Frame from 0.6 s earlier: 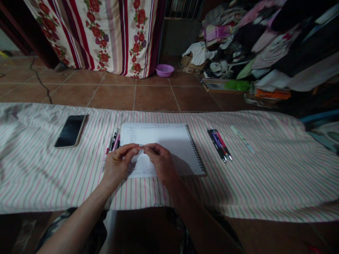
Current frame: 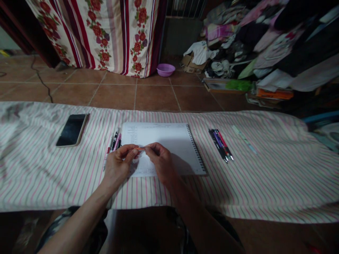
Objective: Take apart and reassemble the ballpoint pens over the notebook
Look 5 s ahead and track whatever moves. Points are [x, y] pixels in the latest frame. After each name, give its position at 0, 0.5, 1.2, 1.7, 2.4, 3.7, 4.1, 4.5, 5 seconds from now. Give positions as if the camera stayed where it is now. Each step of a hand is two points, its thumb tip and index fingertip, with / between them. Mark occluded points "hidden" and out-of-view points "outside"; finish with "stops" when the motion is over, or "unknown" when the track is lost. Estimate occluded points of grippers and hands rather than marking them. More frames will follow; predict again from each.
left hand: [137, 150]/[138, 148] [138, 149]/[137, 148] [140, 149]/[138, 146] [134, 148]/[135, 146] [138, 148]/[141, 145] [142, 151]/[144, 151] [140, 150]/[141, 154] [141, 149]/[142, 157] [121, 158]/[120, 160]
right hand: [146, 148]/[146, 150] [146, 148]/[145, 151] [146, 147]/[147, 151] [149, 143]/[145, 147] [168, 137]/[152, 136] [147, 147]/[144, 143] [143, 152]/[141, 147] [145, 151]/[141, 149] [158, 143]/[157, 141]

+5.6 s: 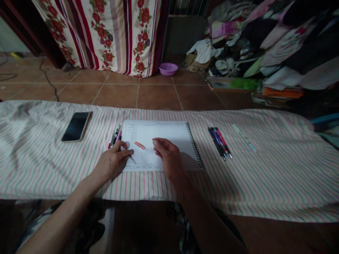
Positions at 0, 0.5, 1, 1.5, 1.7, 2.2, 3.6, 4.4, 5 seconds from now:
thin black pen refill: [130, 155] [140, 145] [142, 144] [141, 144] stops
left hand: [128, 155]/[133, 153] [135, 148]/[139, 146] [140, 149]/[143, 144] stops

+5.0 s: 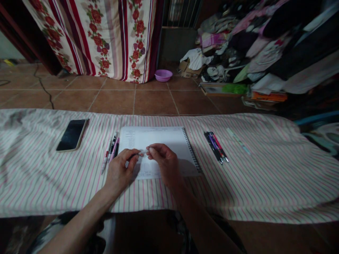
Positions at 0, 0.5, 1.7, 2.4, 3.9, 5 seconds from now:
right hand: [150, 149]/[150, 147] [150, 151]/[147, 146] [149, 150]/[148, 147] [149, 150]/[148, 148] [150, 158]/[142, 153] [147, 152]/[145, 152]

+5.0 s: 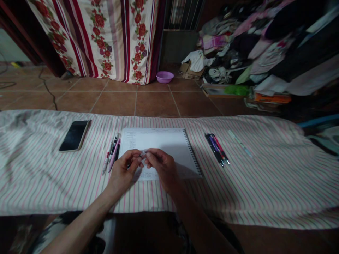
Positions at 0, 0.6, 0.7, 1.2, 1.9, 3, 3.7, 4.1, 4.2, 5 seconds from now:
thin black pen refill: [136, 157] [139, 153] [139, 152] [131, 156] [120, 157] [125, 158] [145, 158] [157, 148] stops
left hand: [141, 158]/[142, 154] [139, 166]/[141, 163] [147, 174]/[148, 171] [133, 156]/[135, 153] [123, 158]/[125, 157] [129, 156]/[130, 162] [146, 152]/[145, 164] [147, 157]/[144, 155] [147, 157]/[144, 155] [143, 156]/[144, 157]
right hand: [147, 154]/[145, 153] [153, 148]/[152, 149] [155, 147]/[154, 148] [147, 152]/[148, 149] [145, 157]/[142, 158] [151, 153]/[147, 151] [144, 160]/[141, 155] [154, 149]/[153, 147] stops

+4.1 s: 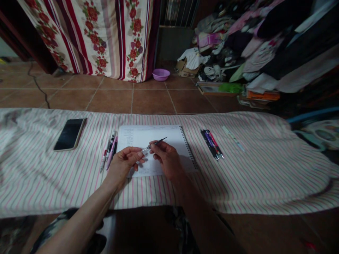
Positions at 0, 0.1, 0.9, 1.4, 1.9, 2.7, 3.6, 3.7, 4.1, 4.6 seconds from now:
left hand: [144, 153]/[142, 152] [145, 153]/[142, 152] [141, 152]/[142, 153] [143, 154]/[144, 153] [141, 153]/[144, 156] [141, 154]/[145, 161] [141, 157]/[142, 156] [140, 157]/[142, 156] [140, 155]/[141, 162] [143, 155]/[148, 158]
right hand: [151, 145]/[151, 144] [151, 145]/[150, 144] [149, 145]/[150, 145] [149, 146]/[150, 147] [149, 147]/[150, 147] [148, 148]/[147, 150] [148, 148]/[148, 148] [147, 148]/[148, 149] [148, 149]/[148, 149] [151, 146]/[152, 147]

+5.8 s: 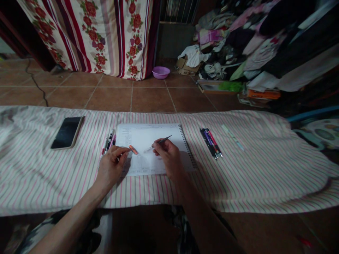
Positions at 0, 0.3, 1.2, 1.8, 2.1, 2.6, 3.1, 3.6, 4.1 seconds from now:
short orange pen section: [133, 150] [133, 150] [134, 150] [133, 148] [132, 149] [130, 151] [130, 152] [130, 150] [126, 152]
thin black pen refill: [160, 143] [160, 143] [156, 145] [157, 145] [152, 145] [147, 147] stops
left hand: [127, 153]/[131, 151] [129, 154]/[136, 150] [132, 151]/[138, 149] [130, 150]/[132, 147] [132, 151]/[133, 148] [130, 153]/[133, 151] [131, 154]/[134, 151] [132, 152]/[134, 150] [131, 153]/[130, 152]
right hand: [154, 142]/[155, 143] [155, 142]/[156, 143] [152, 146]/[153, 152] [153, 146]/[153, 152] [150, 148]/[150, 152] [146, 152]/[145, 151] [147, 151]/[148, 154] [148, 149]/[148, 153] [145, 149]/[145, 153]

